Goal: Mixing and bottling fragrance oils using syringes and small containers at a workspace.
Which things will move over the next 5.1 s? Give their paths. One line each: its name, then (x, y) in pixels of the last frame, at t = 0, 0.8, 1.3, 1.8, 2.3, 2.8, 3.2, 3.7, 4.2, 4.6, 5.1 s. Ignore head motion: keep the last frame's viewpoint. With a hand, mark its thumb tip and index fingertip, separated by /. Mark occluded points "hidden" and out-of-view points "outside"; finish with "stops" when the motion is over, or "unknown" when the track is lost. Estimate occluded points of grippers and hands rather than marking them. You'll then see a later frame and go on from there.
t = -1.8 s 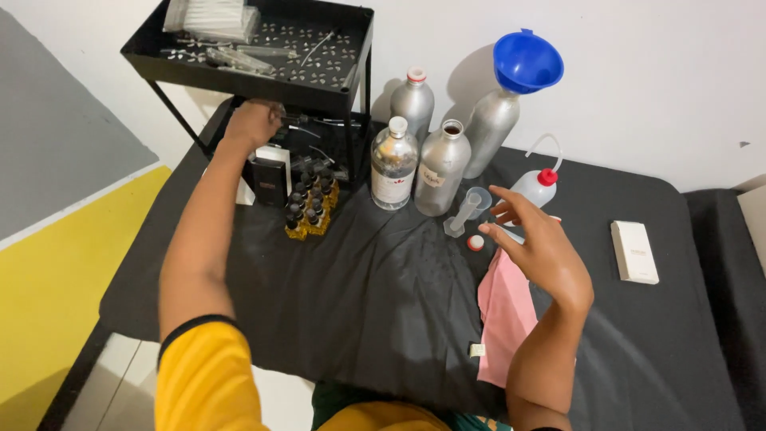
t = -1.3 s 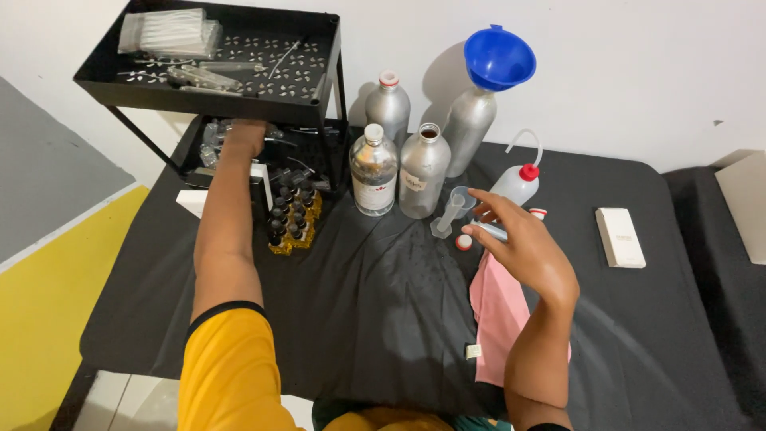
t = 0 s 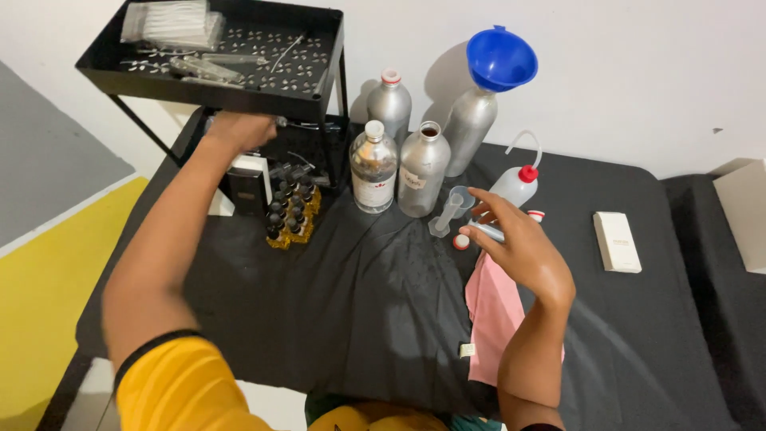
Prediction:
small clear glass perfume bottle: hidden (457, 208) (476, 195) (470, 199) (462, 204) (424, 217) (411, 235) stops
black spray cap with dip tube: hidden (421, 204) (370, 192) (370, 186) (382, 202) (401, 221) (398, 239) stops
clear plastic syringe: (491, 232) (491, 232) (491, 232) (491, 232) (491, 232) (491, 232) (491, 232) (491, 232) (493, 231) (562, 177) (463, 77)
left hand: (275, 132)/(273, 117) (455, 218)/(458, 182) (400, 190)/(399, 183) (396, 185)/(392, 171) (409, 199)/(408, 187) (421, 229)/(419, 205) (412, 245)/(408, 228) (417, 245)/(414, 227) stops
right hand: (464, 233)/(470, 191) (448, 231)/(464, 181) (466, 217)/(480, 175) (467, 219)/(473, 179) (448, 224)/(465, 190) (500, 202)/(514, 169) (529, 191)/(574, 157) (508, 209)/(521, 191) (482, 233)/(488, 219) (560, 166)/(564, 153) (492, 39)/(476, 40)

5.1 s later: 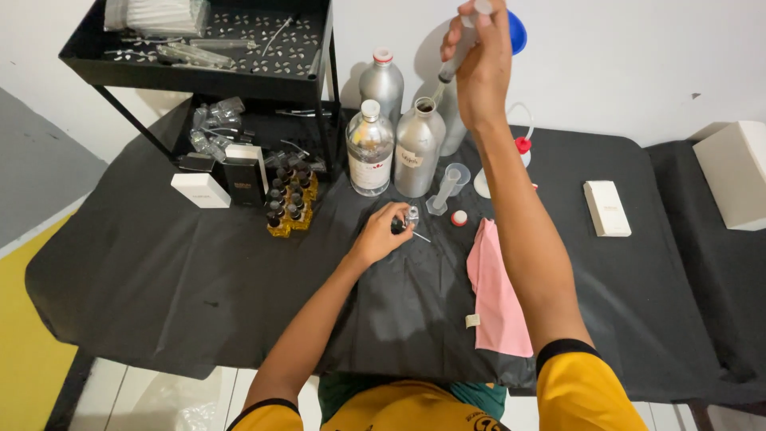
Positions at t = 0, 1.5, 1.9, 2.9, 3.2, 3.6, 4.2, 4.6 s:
clear plastic syringe: (461, 48) (434, 58) (431, 79) (427, 80) (426, 77) (429, 74) (421, 77) (427, 72)
right hand: (480, 15)/(463, 18) (448, 29)/(427, 62) (440, 57)/(431, 57) (435, 54)/(422, 71) (436, 47)/(413, 77) (441, 43)/(422, 97) (425, 63)/(405, 65) (437, 54)/(423, 55)

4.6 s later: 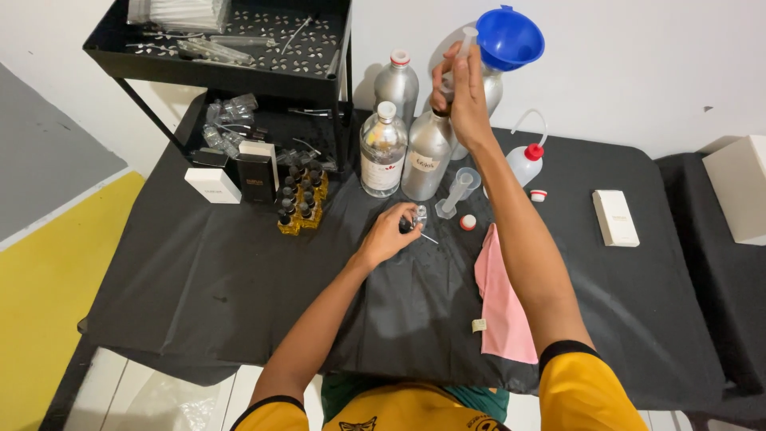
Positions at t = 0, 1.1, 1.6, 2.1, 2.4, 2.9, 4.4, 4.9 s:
clear plastic syringe: (452, 75) (453, 75) (473, 72) (575, 105) (598, 167) (584, 178) (533, 171) (514, 175)
left hand: (420, 226)/(418, 208) (420, 226)/(418, 207) (421, 226)/(419, 207) (418, 223)/(416, 205) (417, 224)/(415, 203) (401, 207)/(395, 216) (461, 210)/(464, 199) (461, 210)/(464, 199)
right hand: (459, 57)/(444, 58) (462, 51)/(450, 58) (499, 42)/(482, 33) (644, 94)/(610, 68) (667, 179)/(635, 147) (665, 206)/(600, 164) (594, 156)/(560, 138) (552, 146)/(600, 113)

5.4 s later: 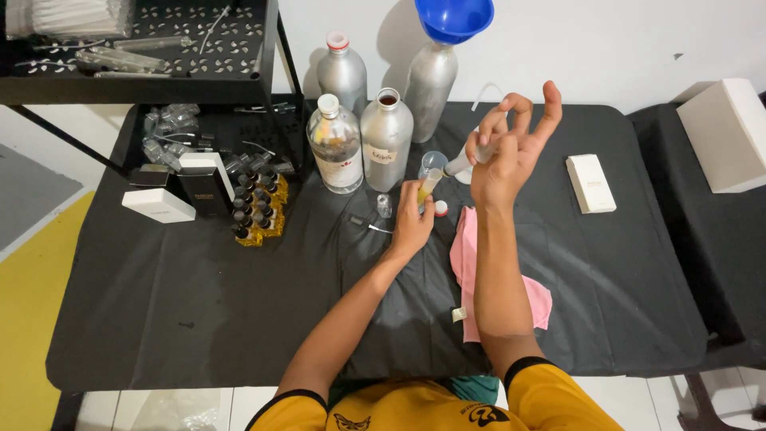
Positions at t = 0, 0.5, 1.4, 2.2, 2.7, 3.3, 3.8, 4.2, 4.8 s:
clear plastic syringe: (468, 157) (468, 150) (457, 137) (452, 143) (446, 151) (441, 152) (451, 146) (453, 146) (447, 154)
right hand: (493, 139)/(551, 87) (486, 138)/(536, 88) (468, 111)/(451, 102) (487, 115)/(435, 116) (461, 129)/(455, 110) (450, 126)/(463, 96) (469, 116)/(454, 89) (476, 120)/(439, 106) (463, 123)/(449, 110)

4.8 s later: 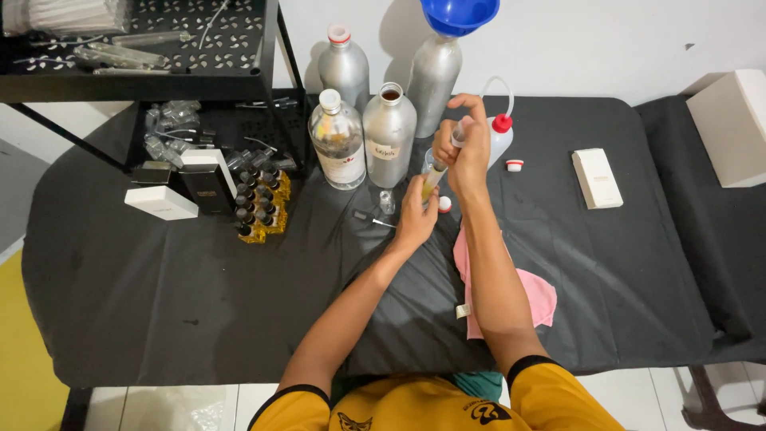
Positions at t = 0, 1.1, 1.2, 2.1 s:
right hand: (467, 117)/(453, 104) (450, 118)/(447, 95) (452, 116)/(446, 96) (477, 111)/(442, 115)

